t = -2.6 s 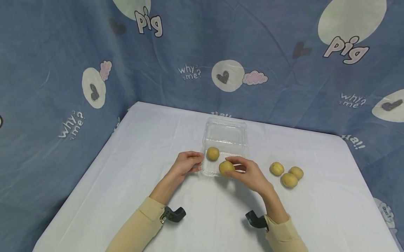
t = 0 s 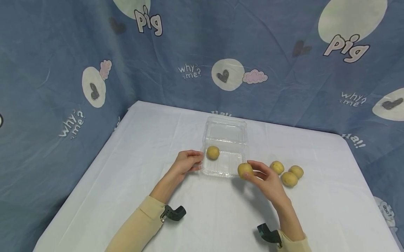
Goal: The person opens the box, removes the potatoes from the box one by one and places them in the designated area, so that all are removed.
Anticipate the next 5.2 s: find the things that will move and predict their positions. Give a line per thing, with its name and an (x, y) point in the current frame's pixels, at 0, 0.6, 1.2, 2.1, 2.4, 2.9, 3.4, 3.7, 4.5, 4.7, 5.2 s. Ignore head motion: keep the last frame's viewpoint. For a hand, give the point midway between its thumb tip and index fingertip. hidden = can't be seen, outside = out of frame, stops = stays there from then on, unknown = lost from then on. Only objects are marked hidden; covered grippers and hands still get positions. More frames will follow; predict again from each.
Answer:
yellow potato: (245, 171) (247, 173) (250, 176) (256, 179) (259, 180) (265, 182) (268, 183) (270, 184) (272, 185) stops
right hand: (239, 168) (241, 170) (245, 172) (251, 177) (254, 177) (260, 178) (263, 178) (265, 179) stops

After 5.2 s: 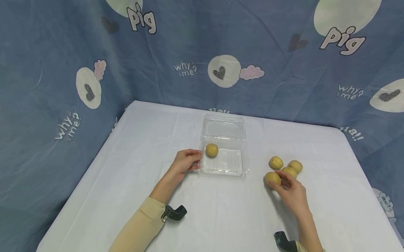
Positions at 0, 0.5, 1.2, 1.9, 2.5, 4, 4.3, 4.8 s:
right hand: (266, 176) (266, 175) (271, 176) (278, 179) (272, 187) (252, 175) (248, 172) (238, 164)

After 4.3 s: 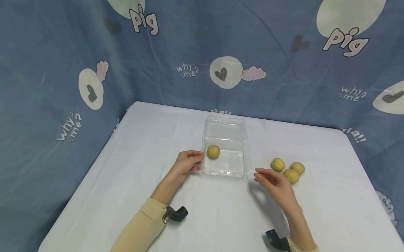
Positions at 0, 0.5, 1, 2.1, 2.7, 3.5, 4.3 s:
right hand: (250, 174) (239, 165) (229, 159) (220, 150) (215, 149) (209, 148) (207, 150)

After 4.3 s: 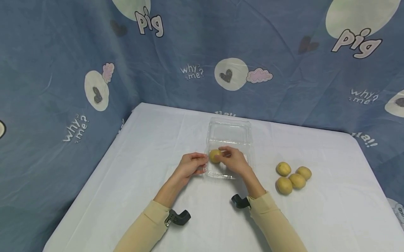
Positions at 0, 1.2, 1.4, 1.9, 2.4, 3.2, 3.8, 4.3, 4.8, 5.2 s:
yellow potato: (215, 156) (216, 158) (218, 158) (222, 158) (225, 160) (227, 166) (232, 168) (234, 169) (237, 172) (239, 174)
right hand: (211, 152) (210, 155) (212, 154) (217, 154) (219, 155) (222, 162) (227, 164) (229, 165) (232, 168) (234, 170)

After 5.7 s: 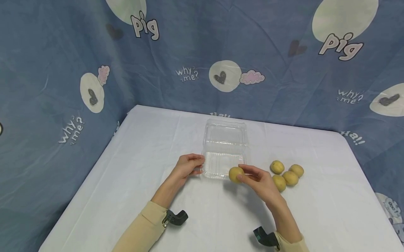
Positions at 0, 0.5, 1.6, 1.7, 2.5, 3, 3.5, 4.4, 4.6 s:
yellow potato: (237, 174) (240, 177) (246, 184) (246, 185) (251, 189) (253, 190) (259, 193) (270, 194) (272, 194)
right hand: (232, 171) (236, 173) (241, 180) (242, 180) (247, 184) (248, 186) (255, 188) (267, 190) (269, 190)

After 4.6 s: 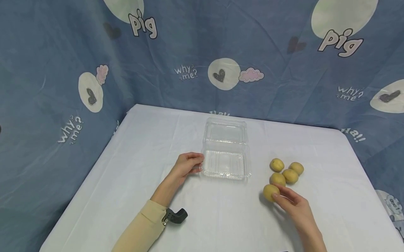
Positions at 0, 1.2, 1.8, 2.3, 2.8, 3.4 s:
yellow potato: (271, 193) (287, 193) (293, 194) stops
right hand: (268, 188) (285, 190) (290, 189) (290, 188) (289, 186) (295, 189)

